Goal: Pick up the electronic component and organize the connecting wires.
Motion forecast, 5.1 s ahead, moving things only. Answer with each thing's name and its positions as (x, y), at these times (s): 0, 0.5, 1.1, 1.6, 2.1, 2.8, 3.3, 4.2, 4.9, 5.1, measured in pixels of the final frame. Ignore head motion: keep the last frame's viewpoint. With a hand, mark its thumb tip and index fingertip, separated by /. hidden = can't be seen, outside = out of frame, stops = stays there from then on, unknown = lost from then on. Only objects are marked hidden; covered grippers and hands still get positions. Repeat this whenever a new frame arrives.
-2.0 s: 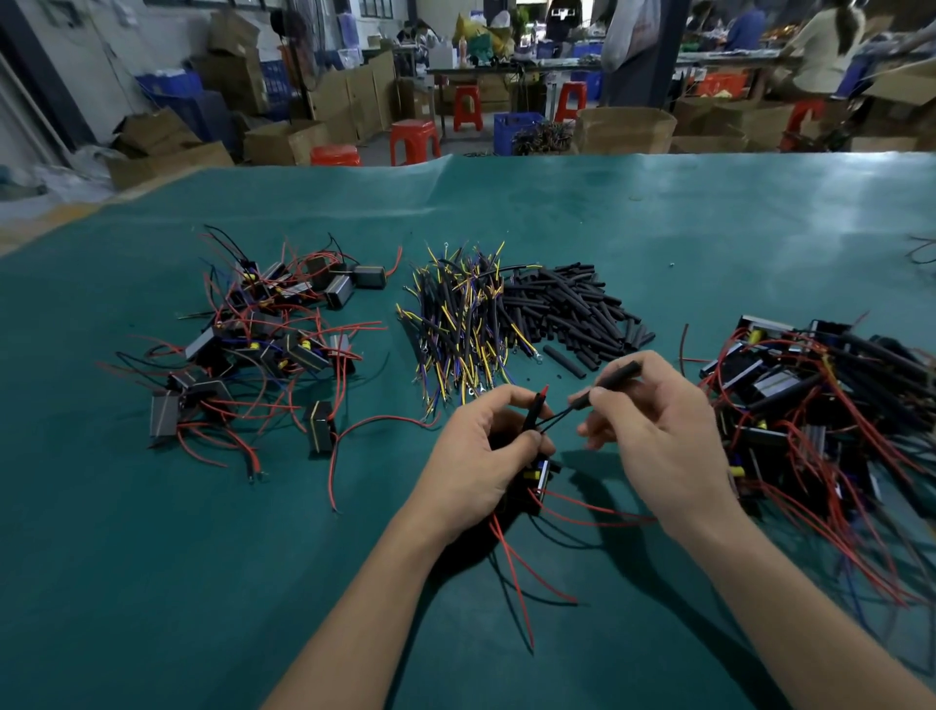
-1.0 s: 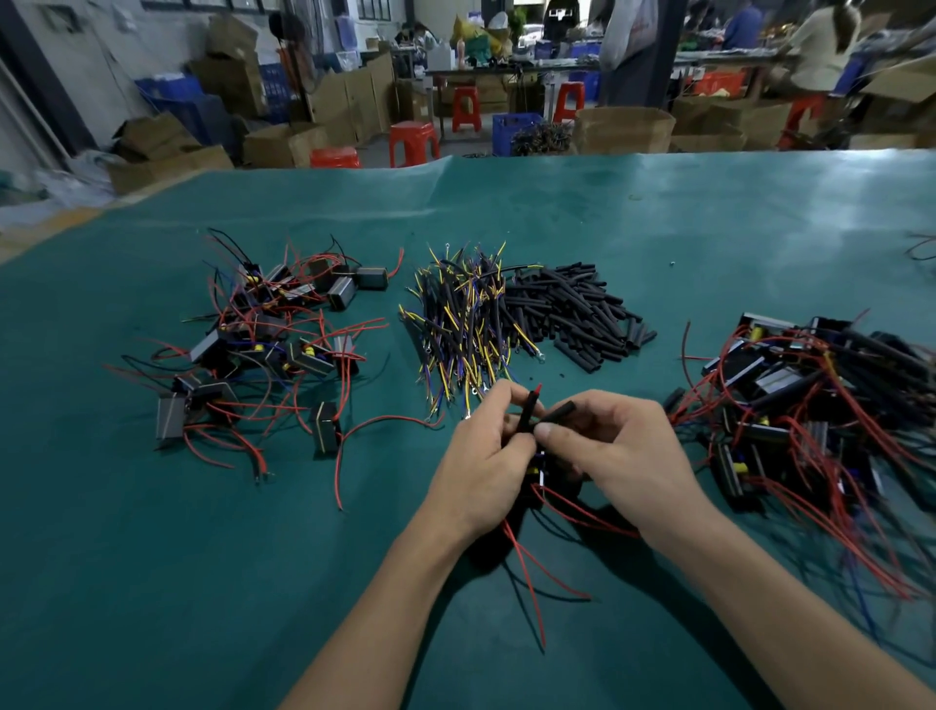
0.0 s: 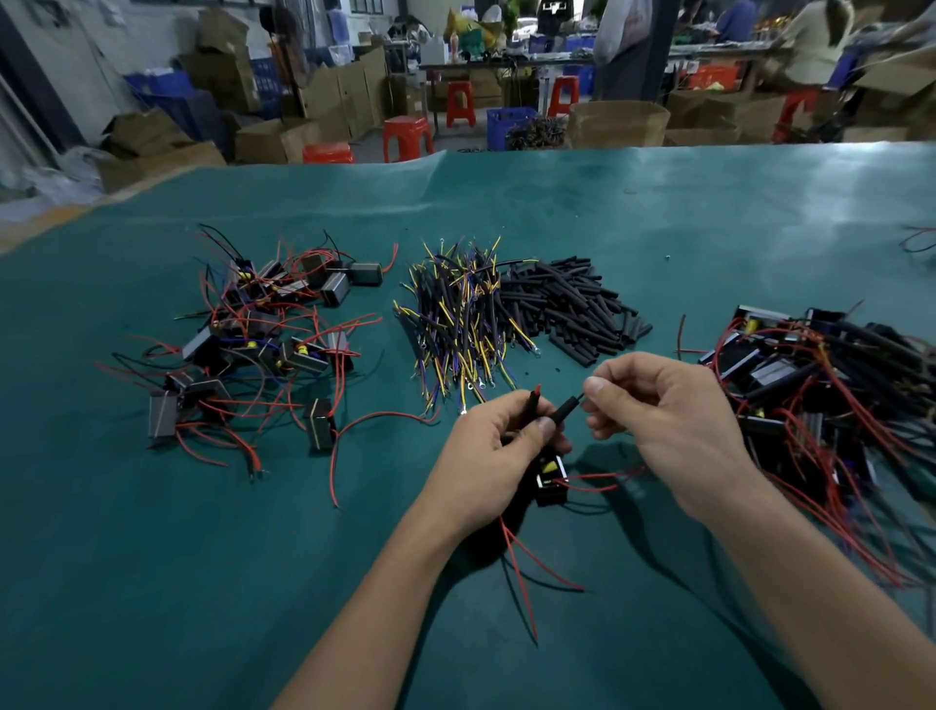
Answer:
black electronic module with red wires: (550, 479) (549, 479) (541, 474) (536, 466) (533, 465) (517, 460) (537, 478) (528, 471) (540, 472) (542, 474)
black heat-shrink sleeve: (560, 413) (559, 413) (558, 414) (542, 414) (558, 416) (538, 399) (555, 411) stops
left hand: (544, 424)/(553, 429) (547, 424)/(560, 430) (551, 424)/(553, 413) (542, 432)/(548, 417) (541, 431)/(548, 419) (520, 416)/(523, 404) (539, 431)/(554, 410) (495, 437)/(519, 401) (515, 457)/(521, 444) (541, 427)/(546, 395)
right hand: (586, 386)/(588, 393) (553, 394)/(556, 367) (567, 389)/(569, 388) (560, 397)/(560, 393) (565, 389)/(571, 395) (570, 391)/(566, 382) (581, 382)/(581, 394) (525, 436)/(525, 424) (532, 435)/(536, 430) (532, 436)/(523, 431)

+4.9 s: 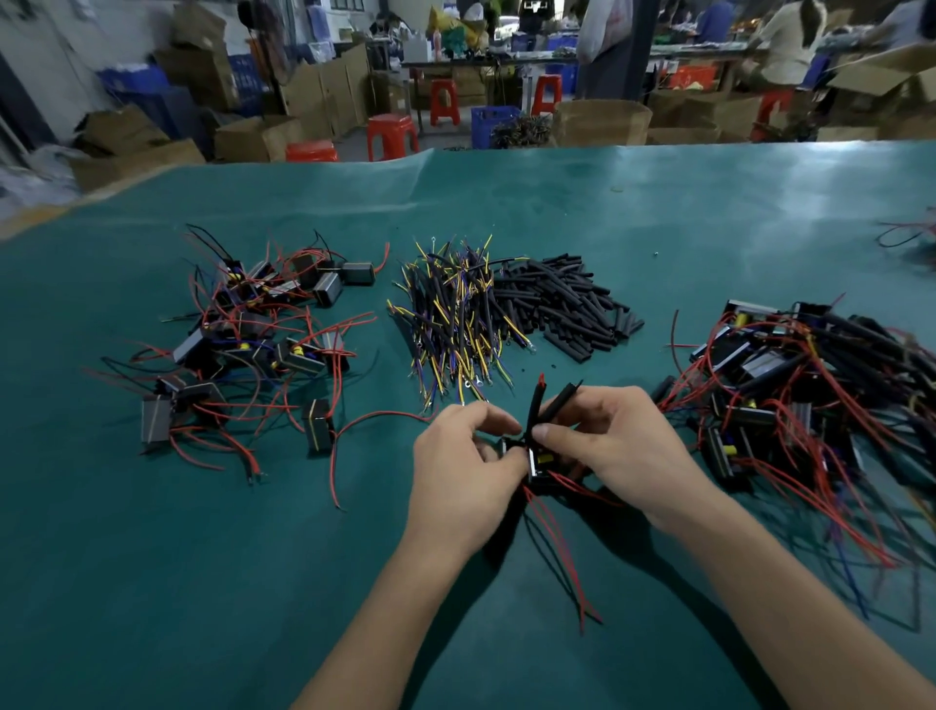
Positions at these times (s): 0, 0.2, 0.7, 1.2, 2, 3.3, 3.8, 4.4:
black cable with yellow and purple leads: hidden hidden hidden hidden (551, 268) (465, 239) (387, 337) (387, 337)
left hand: (515, 453)/(521, 440) (541, 422)/(545, 391) (536, 424)/(554, 411) (525, 418)/(534, 417) stops
right hand: (532, 431)/(536, 425) (532, 432)/(524, 427) (557, 438)/(542, 438) (508, 313)/(508, 321) (556, 292)/(537, 277) (455, 267)/(460, 227) (511, 288)/(517, 292) (490, 286)/(495, 290)

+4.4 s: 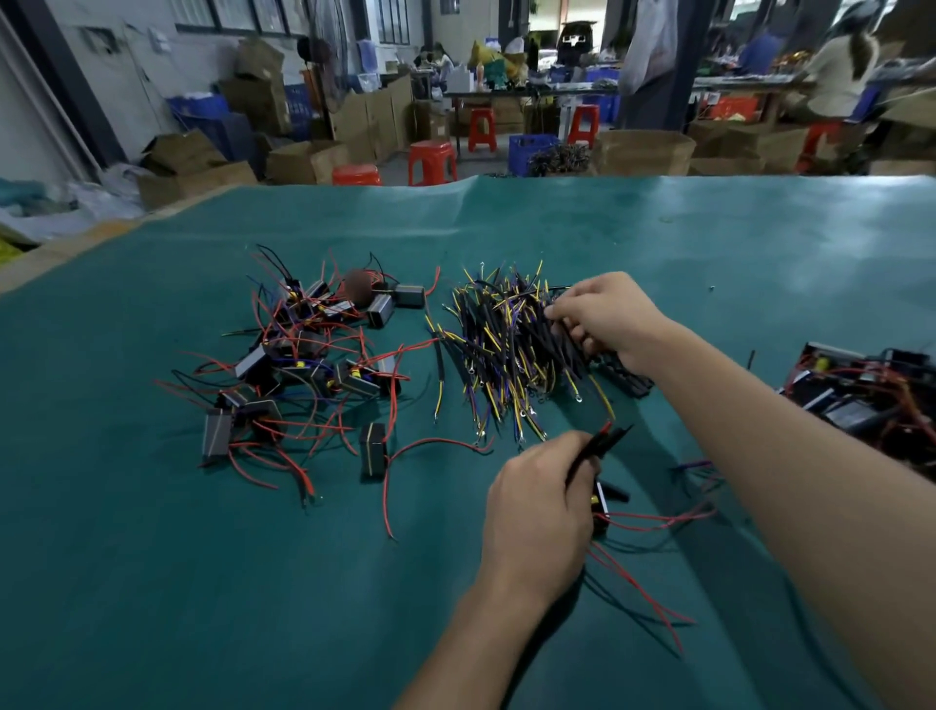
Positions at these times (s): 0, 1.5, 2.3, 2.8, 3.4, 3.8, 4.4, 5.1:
black heat-shrink sleeve: (610, 441) (585, 430) (586, 430) stops
black cable with yellow and purple leads: (573, 344) (627, 447) (733, 371) (631, 494) (608, 506) (597, 512) (594, 519) (593, 519)
left hand: (590, 456)/(597, 454) (569, 450)/(580, 452) (570, 449)/(584, 454) (589, 453)/(599, 410) (593, 443)/(603, 410) (592, 439)/(597, 411) (602, 448)/(606, 420) (606, 449)/(602, 416)
right hand: (548, 316)/(554, 320) (674, 394)/(681, 394) (793, 348)/(816, 349) (637, 418)/(639, 417) (622, 432)/(627, 434) (627, 441)/(645, 455) (610, 437)/(619, 423) (609, 440)/(621, 442)

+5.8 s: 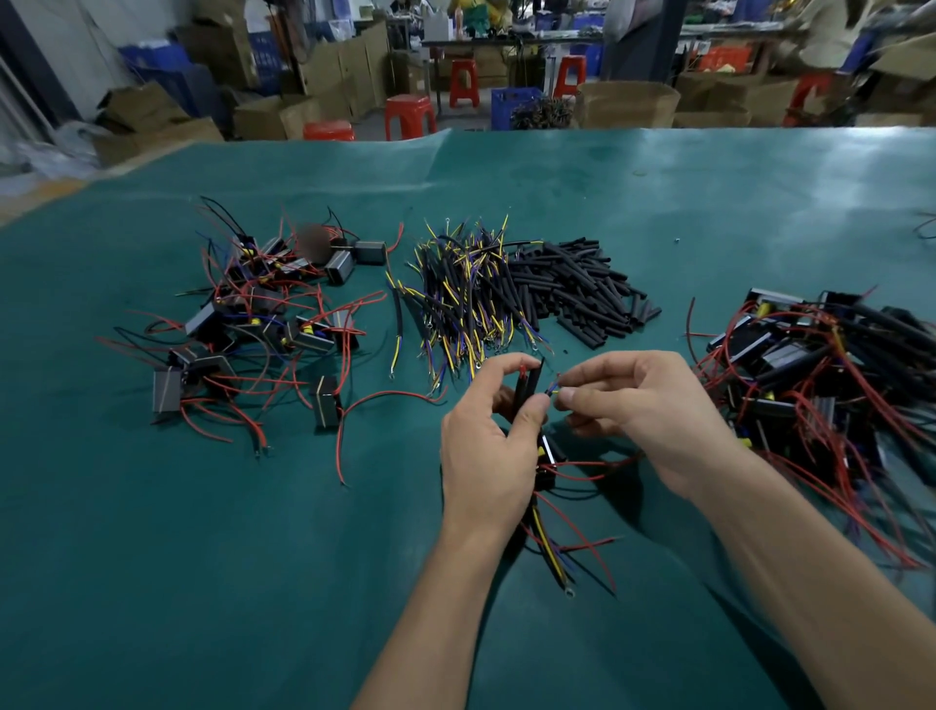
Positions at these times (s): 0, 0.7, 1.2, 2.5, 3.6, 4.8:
right hand: (559, 400)/(563, 390) (555, 393)/(563, 392) (560, 380)/(561, 379) (556, 380)/(555, 369) (562, 370)/(566, 368) (565, 367)/(558, 369)

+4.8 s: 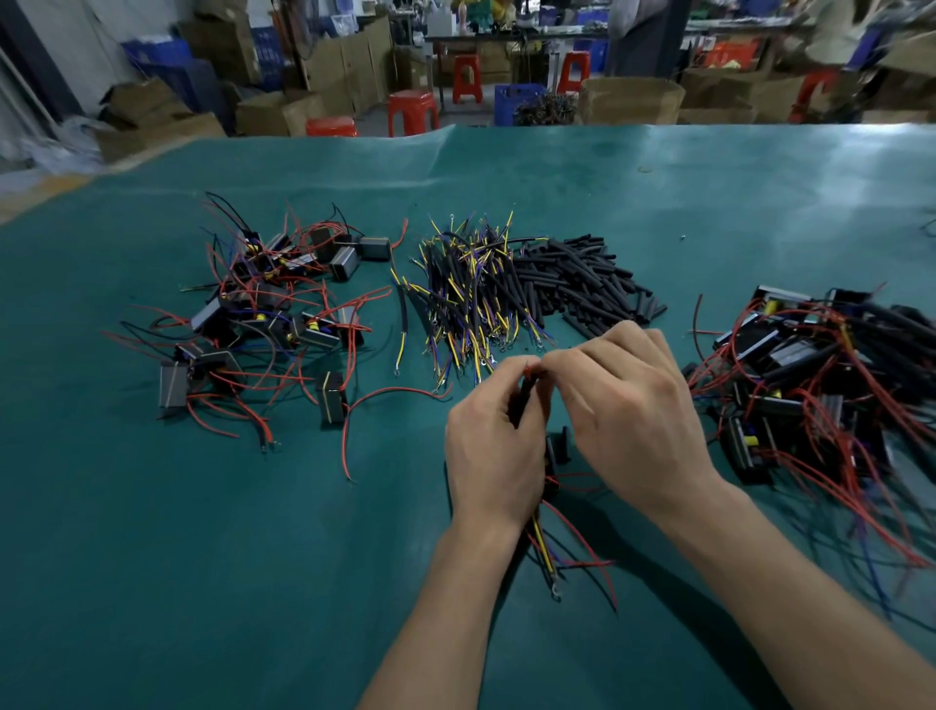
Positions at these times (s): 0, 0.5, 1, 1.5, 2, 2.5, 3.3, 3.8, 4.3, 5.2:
black cable with yellow and purple leads: (537, 466) (538, 469) (537, 468) (537, 469) (536, 468) (535, 471) (526, 462) (534, 470) (536, 477) (534, 485)
left hand: (544, 377)/(549, 368) (555, 382)/(561, 380) (542, 381)/(550, 380) (556, 385)/(561, 382) (549, 382)/(552, 371) (555, 390)/(565, 386) (553, 388)/(544, 366) (552, 383)/(568, 376) (558, 385)/(563, 361) (551, 393)/(552, 359)
right hand: (571, 364)/(564, 366) (562, 372)/(575, 368) (565, 369)/(562, 364) (574, 370)/(582, 398) (563, 375)/(568, 373) (598, 362)/(565, 351) (560, 382)/(562, 379) (563, 372)/(569, 366) (564, 381)/(563, 373) (553, 388)/(560, 377)

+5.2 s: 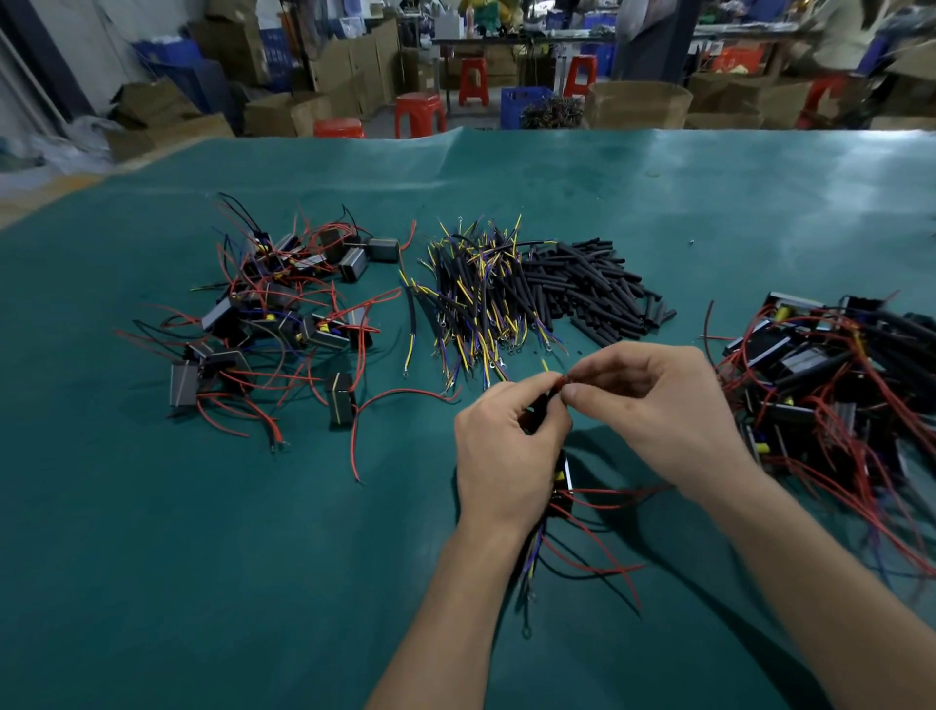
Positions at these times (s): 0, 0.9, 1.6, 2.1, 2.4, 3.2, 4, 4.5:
left hand: (562, 396)/(563, 363) (562, 399)/(570, 362) (558, 403)/(568, 384) (565, 399)/(565, 379) (563, 403)/(566, 383) (569, 401)/(568, 387) (566, 404)/(575, 395) (581, 407)/(588, 394)
right hand: (564, 391)/(571, 381) (583, 390)/(580, 387) (578, 390)/(568, 386) (582, 391)/(576, 391) (582, 393)/(574, 391) (579, 391)/(579, 389) (581, 390)/(577, 388) (593, 407)/(604, 393)

